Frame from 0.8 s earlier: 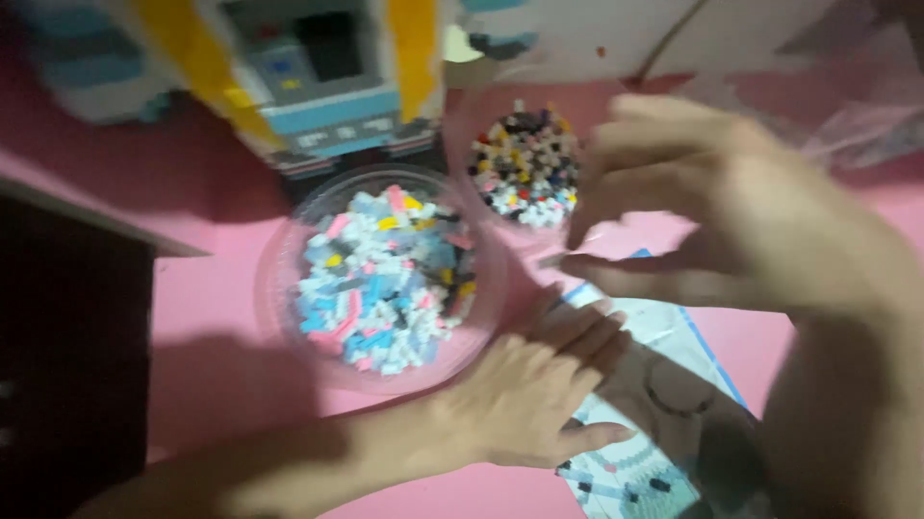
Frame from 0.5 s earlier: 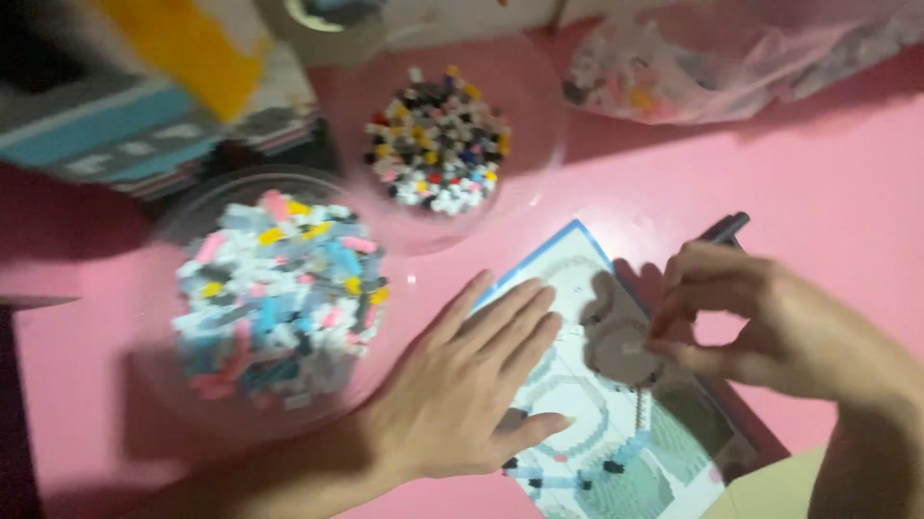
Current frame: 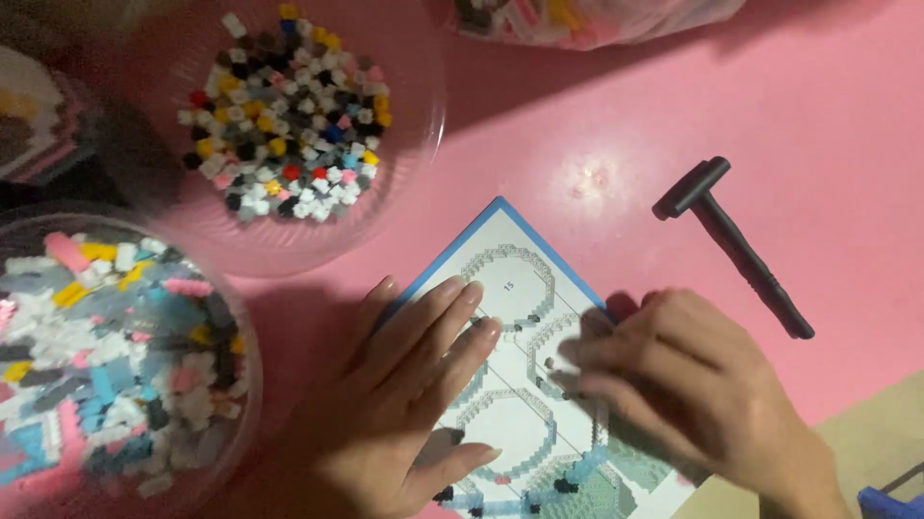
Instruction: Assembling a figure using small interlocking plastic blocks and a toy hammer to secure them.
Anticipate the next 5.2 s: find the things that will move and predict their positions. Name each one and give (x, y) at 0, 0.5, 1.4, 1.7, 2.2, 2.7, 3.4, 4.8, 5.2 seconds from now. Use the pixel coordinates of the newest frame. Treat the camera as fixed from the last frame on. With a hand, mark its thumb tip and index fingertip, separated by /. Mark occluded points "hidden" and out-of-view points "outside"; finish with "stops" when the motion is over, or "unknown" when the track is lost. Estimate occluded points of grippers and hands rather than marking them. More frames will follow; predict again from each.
black toy hammer: (733, 242) (733, 242) (733, 242) (733, 242) (733, 242) (733, 242) (733, 242) (611, 414) (651, 417)
small white block: (556, 369) (543, 348) (520, 347) (517, 356) (517, 353) (510, 345) (507, 342) hidden hidden
left hand: (497, 452)/(496, 333) (500, 451)/(500, 334) (500, 460)/(494, 333) (500, 461)/(493, 335) (500, 462)/(491, 332) (503, 462)/(493, 334) (501, 457)/(492, 334) (493, 459)/(491, 348) (492, 461)/(489, 350)
right hand: (585, 390)/(579, 356) (561, 366)/(560, 341) (522, 383)/(533, 343) (528, 375)/(527, 353) (534, 367)/(530, 347) (528, 365)/(529, 342) (529, 365)/(526, 340) (691, 465)/(661, 453) (699, 467)/(669, 445)

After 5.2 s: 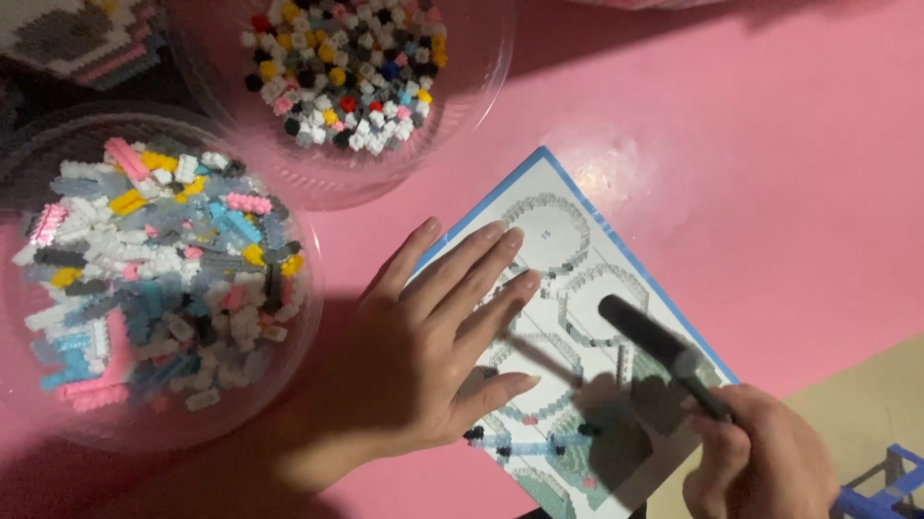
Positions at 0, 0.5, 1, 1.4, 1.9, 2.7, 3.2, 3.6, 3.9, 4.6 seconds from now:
black toy hammer: (671, 358) (749, 267) (749, 226) stops
small white block: hidden hidden hidden hidden hidden hidden (594, 289) (570, 290) (562, 280) (558, 282)
left hand: (533, 381)/(532, 278) (530, 392)/(530, 278) (536, 412)/(557, 288) (526, 429)/(529, 314) (516, 429)/(529, 309) (529, 409)/(549, 290) (535, 422)/(548, 284) (536, 414)/(544, 286) (539, 411)/(544, 285) (535, 418)/(540, 288)
right hand: (712, 407)/(682, 390) (777, 325)/(749, 326) (776, 256)/(788, 248) (494, 121)/(510, 107) (359, 44)/(388, 67) (616, 325)/(618, 292) (600, 309)/(599, 278) (595, 308)/(585, 284) (600, 298)/(576, 277) (581, 301)/(580, 278)

